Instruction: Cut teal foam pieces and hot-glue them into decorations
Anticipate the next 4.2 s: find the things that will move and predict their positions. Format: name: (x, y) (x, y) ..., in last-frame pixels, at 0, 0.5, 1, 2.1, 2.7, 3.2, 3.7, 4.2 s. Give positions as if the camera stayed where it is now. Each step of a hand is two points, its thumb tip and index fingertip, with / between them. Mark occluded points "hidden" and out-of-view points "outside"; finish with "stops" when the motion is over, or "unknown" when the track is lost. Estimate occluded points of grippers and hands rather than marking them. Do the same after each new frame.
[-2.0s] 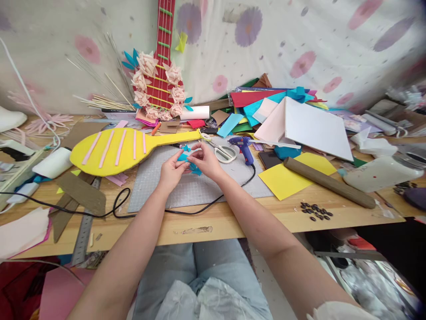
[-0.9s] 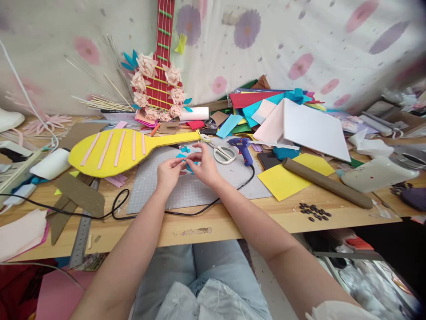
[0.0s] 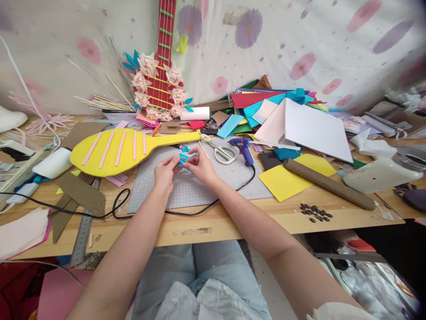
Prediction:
blue hot glue gun: (244, 148) (244, 148) (244, 148) (244, 139) (213, 158) stops
left hand: (180, 155)/(177, 157) (180, 154)/(178, 157) (182, 157)/(181, 156) (180, 156)/(178, 158) (182, 157)/(180, 157) (183, 157)/(182, 158) (187, 159)/(185, 159) (189, 160)/(187, 161)
right hand: (182, 164)/(189, 156) (184, 163)/(190, 157) (184, 163)/(194, 157) (235, 143)/(236, 146) (208, 166)/(209, 164) (208, 166)/(208, 163) (207, 165)/(207, 162) (208, 163)/(208, 160)

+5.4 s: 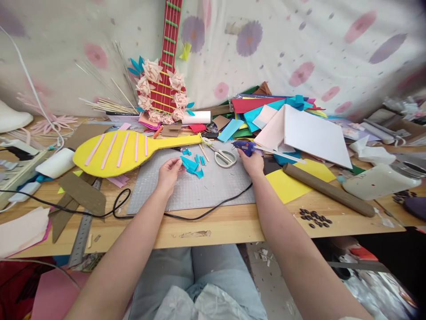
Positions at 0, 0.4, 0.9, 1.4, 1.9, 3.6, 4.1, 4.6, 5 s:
left hand: (184, 159)/(182, 160) (181, 158)/(179, 160) (179, 158)/(177, 159) (182, 159)/(181, 158) (181, 158)/(181, 159) (190, 164)/(189, 164) (181, 158)/(180, 160) (191, 164)/(184, 164) (187, 163)/(188, 162)
right hand: (239, 149)/(244, 153) (236, 160)/(248, 163) (178, 170)/(184, 158) (183, 166)/(186, 161) (181, 167)/(183, 163) (184, 161)/(192, 169) (190, 157)/(196, 167) (188, 161)/(191, 170) (211, 146)/(212, 157)

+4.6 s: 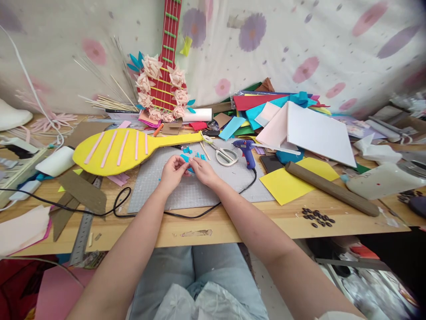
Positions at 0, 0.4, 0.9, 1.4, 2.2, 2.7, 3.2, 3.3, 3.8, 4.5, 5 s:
white-handled scissors: (223, 155) (222, 156) (220, 156) (206, 166) (198, 170) stops
left hand: (192, 163)/(185, 163) (187, 162)/(188, 160) (183, 159)/(184, 161) (179, 160)/(180, 160) (181, 161)/(182, 160) (183, 160)/(183, 160) stops
right hand: (189, 159)/(191, 169) (212, 144)/(213, 156) (224, 159)/(226, 159) (199, 172)/(206, 160) (192, 177)/(201, 169) (192, 178)/(201, 170) (194, 175)/(204, 170) (196, 171)/(205, 169) (194, 176)/(203, 171) stops

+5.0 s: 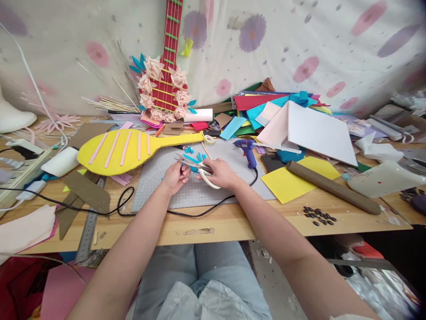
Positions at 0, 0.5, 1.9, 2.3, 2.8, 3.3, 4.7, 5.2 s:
white-handled scissors: (200, 170) (202, 169) (223, 150) stops
yellow foam guitar with pink stripes: (124, 151) (124, 151) (124, 151) (124, 151) (124, 151) (130, 143) (139, 168) (138, 167)
small teal foam piece: (185, 162) (186, 162) (200, 162) (213, 155) (214, 154) (213, 154) (218, 151) (221, 152)
right hand: (196, 177)/(204, 171) (198, 174)/(206, 170) (204, 165)/(202, 165) (215, 157)/(211, 152) (213, 158)/(212, 151) (215, 158)/(212, 152) (215, 154)/(215, 146) (220, 151)/(221, 150)

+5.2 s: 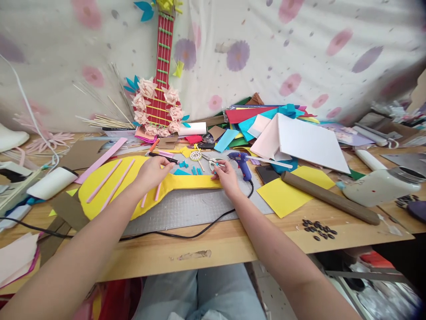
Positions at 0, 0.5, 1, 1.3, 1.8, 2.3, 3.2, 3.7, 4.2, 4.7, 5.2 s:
blue hot glue gun: (241, 162) (241, 162) (241, 162) (241, 162) (241, 162) (241, 162) (241, 159) (235, 157) (228, 154) (207, 171) (205, 174)
small teal foam piece: (216, 165) (216, 168) (196, 175) (176, 181) (175, 182) (174, 183) (175, 181) (174, 180) (176, 177) stops
left hand: (173, 161)/(170, 166) (218, 205)/(225, 192) (169, 161)/(169, 163) (163, 169)/(160, 170) (175, 178)/(171, 179) (177, 182)/(170, 182) stops
right hand: (214, 165)/(216, 164) (214, 164)/(217, 162) (193, 179)/(194, 168) (172, 188)/(172, 175) (171, 189)/(172, 176) (212, 171)/(212, 170) (236, 163)/(240, 164) unknown

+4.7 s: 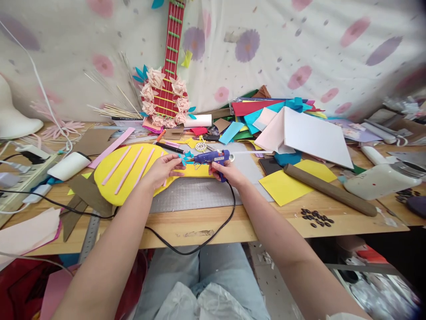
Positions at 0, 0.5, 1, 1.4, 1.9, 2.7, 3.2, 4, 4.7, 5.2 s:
blue hot glue gun: (212, 158) (211, 162) (210, 161) (210, 161) (211, 158) (211, 161) (211, 163) (233, 159) (251, 155) (251, 155)
left hand: (184, 159)/(181, 160) (185, 163)/(182, 166) (184, 164)/(182, 166) (184, 165)/(182, 167) (185, 167)/(183, 170) (185, 167)/(183, 169) (185, 167)/(182, 169) (188, 163)/(182, 165) (187, 170)/(182, 169) (183, 166)/(177, 169)

